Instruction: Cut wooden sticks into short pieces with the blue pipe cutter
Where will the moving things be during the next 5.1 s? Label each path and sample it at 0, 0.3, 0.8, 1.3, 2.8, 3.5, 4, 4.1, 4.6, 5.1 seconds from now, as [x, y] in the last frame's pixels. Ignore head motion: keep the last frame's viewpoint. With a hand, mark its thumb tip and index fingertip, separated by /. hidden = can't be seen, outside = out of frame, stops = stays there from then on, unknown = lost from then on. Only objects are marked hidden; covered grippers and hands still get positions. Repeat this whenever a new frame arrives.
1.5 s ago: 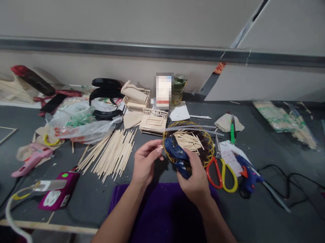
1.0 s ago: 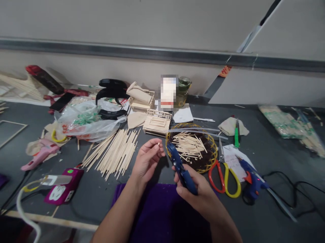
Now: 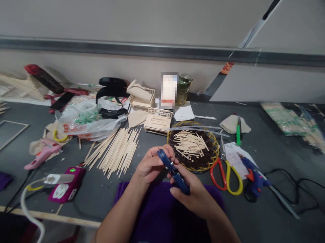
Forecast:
blue pipe cutter: [173, 171] [168, 181] [175, 172] [198, 156] [284, 167] [289, 167] [287, 167] [283, 165] [277, 163] [271, 161]
small wooden stick piece: [161, 163] [161, 171] hidden hidden hidden hidden hidden hidden hidden hidden
pile of short wooden sticks: [190, 143] [190, 143] [190, 143] [190, 143] [196, 141] [199, 141] [191, 137] [189, 137] [193, 142] [191, 141]
left hand: [165, 159]/[167, 158] [161, 169]/[159, 171] [166, 159]/[168, 159] [155, 137]/[169, 134] [187, 141]/[185, 142] [192, 138]/[191, 139] [197, 141]/[196, 142] [197, 141]/[196, 140] [186, 132]/[186, 132] [199, 140]/[195, 142]
right hand: [172, 188]/[167, 171] [175, 191]/[166, 164] [171, 192]/[167, 183] [190, 175]/[182, 158] [249, 170]/[252, 155] [254, 170]/[257, 154] [253, 168]/[257, 154] [252, 169]/[256, 154] [249, 167]/[252, 153] [245, 166]/[249, 154]

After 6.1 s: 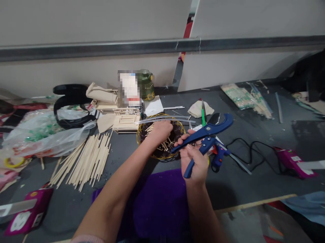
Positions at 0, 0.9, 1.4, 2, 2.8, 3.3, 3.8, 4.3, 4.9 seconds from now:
blue pipe cutter: [205, 135] [210, 137] [209, 137] [206, 136] [205, 136] [195, 136] [154, 143] [141, 164] [140, 161]
small wooden stick piece: hidden hidden hidden hidden hidden [142, 141] [129, 139] [124, 141] [129, 142]
pile of short wooden sticks: [160, 136] [159, 130] [165, 130] [159, 130] stops
left hand: [167, 129]/[168, 130] [163, 142]/[163, 145] [160, 131]/[160, 133] [154, 142]/[154, 145] [153, 144]/[157, 145] [146, 136]/[142, 138] [131, 138]/[129, 136] [121, 140]/[127, 139] [128, 142]/[134, 141]
right hand: [188, 145]/[192, 133] [191, 146]/[196, 134] [191, 145]/[194, 133] [189, 145]/[192, 134] [187, 145]/[191, 132] [180, 149]/[182, 135] [146, 160]/[147, 149] [137, 182]/[137, 172] [135, 178]/[135, 169]

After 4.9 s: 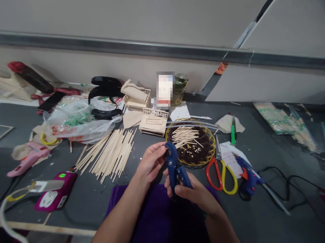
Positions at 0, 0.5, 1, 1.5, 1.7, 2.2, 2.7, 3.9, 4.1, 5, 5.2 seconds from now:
blue pipe cutter: [175, 169] [175, 169] [169, 187] [172, 186] [175, 178] [178, 168] [177, 170] [175, 170] stops
small wooden stick piece: [165, 146] [166, 160] [167, 177] hidden hidden hidden hidden hidden hidden hidden hidden
left hand: [167, 146]/[168, 145] [171, 154]/[173, 155] [166, 176]/[165, 178] [167, 175]/[166, 173] [171, 169]/[174, 169] [176, 160]/[178, 161] [176, 161]/[179, 163] [175, 165]/[177, 165] [175, 167]/[176, 166] [173, 163]/[174, 163] [172, 161]/[174, 162]
right hand: [174, 188]/[166, 174] [170, 188]/[167, 179] [174, 196]/[168, 177] [170, 196]/[167, 180] [169, 191]/[169, 188] [171, 178]/[171, 179] [169, 177]/[171, 182] [167, 178]/[170, 181] [166, 180]/[168, 182] [165, 173]/[166, 179] [166, 176]/[169, 181]

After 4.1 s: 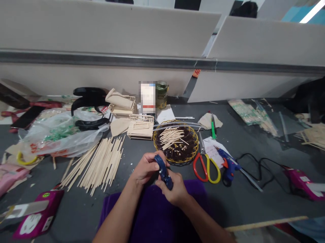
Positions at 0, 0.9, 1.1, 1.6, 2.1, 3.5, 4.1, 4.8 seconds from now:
blue pipe cutter: [164, 171] [164, 169] [164, 170] [167, 171] [167, 165] [225, 168] [240, 169] [224, 164]
left hand: [161, 167]/[164, 166] [159, 163]/[161, 164] [159, 162]/[161, 163] [163, 164]/[165, 164] [164, 157]/[166, 157] [155, 135]/[174, 136] [167, 144]/[165, 146] [166, 138]/[165, 139]
right hand: [157, 181]/[159, 183] [155, 175]/[157, 180] [157, 178]/[160, 182] [162, 175]/[162, 179] [163, 173]/[165, 179] [210, 167]/[209, 157] [219, 167]/[220, 156] [207, 165]/[206, 155]

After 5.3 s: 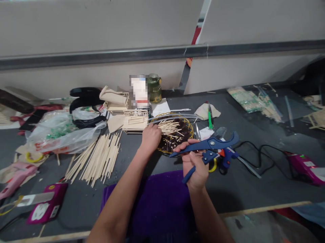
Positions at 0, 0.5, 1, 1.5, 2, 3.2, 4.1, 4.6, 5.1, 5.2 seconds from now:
blue pipe cutter: [208, 149] [207, 149] [191, 147] [178, 147] [176, 148] [171, 142] [160, 157] [165, 163] [164, 161] [164, 159]
thin wooden stick: hidden hidden [158, 139] [147, 144] [146, 144] [150, 139] [144, 149] hidden hidden hidden
left hand: [160, 132]/[159, 135] [164, 127]/[164, 131] [159, 139]/[160, 136] [148, 146]/[149, 136] [149, 143]/[150, 141] [150, 141]/[153, 140] [152, 149]/[154, 149] [157, 151]/[156, 158] [158, 147]/[157, 154] [159, 147]/[158, 153]
right hand: [190, 152]/[192, 139] [191, 151]/[192, 142] [177, 158]/[175, 148] [167, 158]/[166, 152] [164, 159]/[164, 152] [164, 153]/[163, 147] [168, 163]/[165, 148] [169, 171]/[166, 164] [165, 165]/[166, 164] [165, 164]/[167, 164]

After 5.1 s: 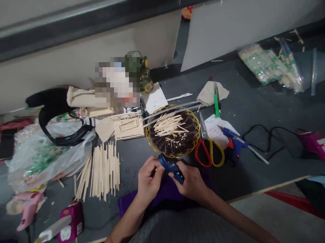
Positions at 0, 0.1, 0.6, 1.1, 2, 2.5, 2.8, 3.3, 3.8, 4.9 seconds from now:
blue pipe cutter: [171, 168] [170, 165] [171, 163] [172, 173] [173, 179] [173, 169] [172, 162] [171, 161] [172, 172] [172, 177]
thin wooden stick: hidden hidden [156, 160] [157, 172] [160, 185] hidden hidden hidden [157, 166] [158, 181]
left hand: [164, 165]/[164, 172] [164, 162]/[164, 169] [162, 157]/[164, 159] [163, 169]/[166, 168] [167, 181]/[173, 181] [168, 168]/[172, 168] [168, 159]/[170, 161] [166, 156]/[168, 158] [163, 165]/[165, 167] [166, 180]/[168, 183]
right hand: [172, 173]/[174, 172] [173, 171]/[174, 171] [174, 171]/[173, 169] [176, 182]/[173, 167] [180, 188]/[176, 170] [175, 176]/[176, 171] [174, 170]/[175, 167] [176, 169]/[174, 165] [178, 181]/[175, 169] [179, 188]/[175, 171]

